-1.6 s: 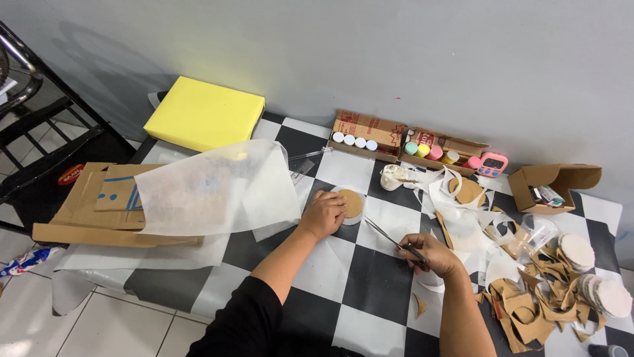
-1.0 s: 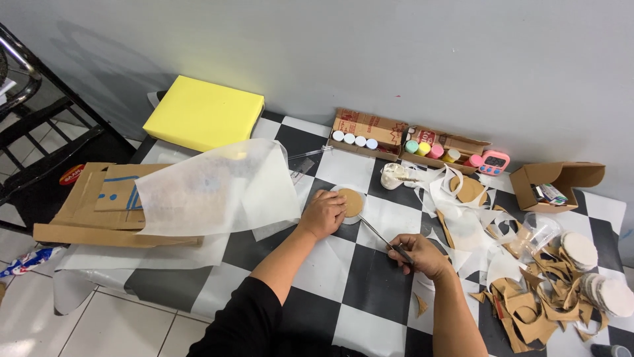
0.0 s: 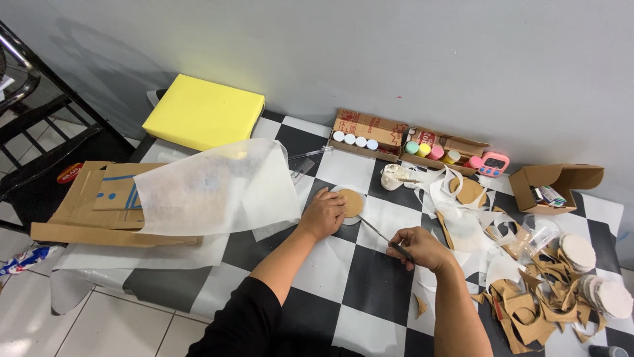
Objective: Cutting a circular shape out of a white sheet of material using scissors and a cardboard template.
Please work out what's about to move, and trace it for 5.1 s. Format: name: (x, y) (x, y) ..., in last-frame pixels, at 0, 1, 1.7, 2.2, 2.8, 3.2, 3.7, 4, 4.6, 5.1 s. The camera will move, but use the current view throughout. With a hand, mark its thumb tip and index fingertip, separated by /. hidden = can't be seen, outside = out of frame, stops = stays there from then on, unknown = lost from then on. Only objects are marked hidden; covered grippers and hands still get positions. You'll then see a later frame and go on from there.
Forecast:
dark-handled metal scissors: (390, 243) (400, 242) (398, 241) (400, 240) (396, 239) (396, 239) (395, 240) (395, 239) (404, 243) (399, 243)
right hand: (384, 256)/(391, 252) (400, 251)/(402, 251) (398, 249)/(399, 250) (401, 249)/(402, 251) (396, 248)/(398, 249) (396, 249)/(398, 250) (395, 251)/(396, 250) (393, 250)/(396, 248) (404, 252)/(406, 255) (399, 253)/(401, 253)

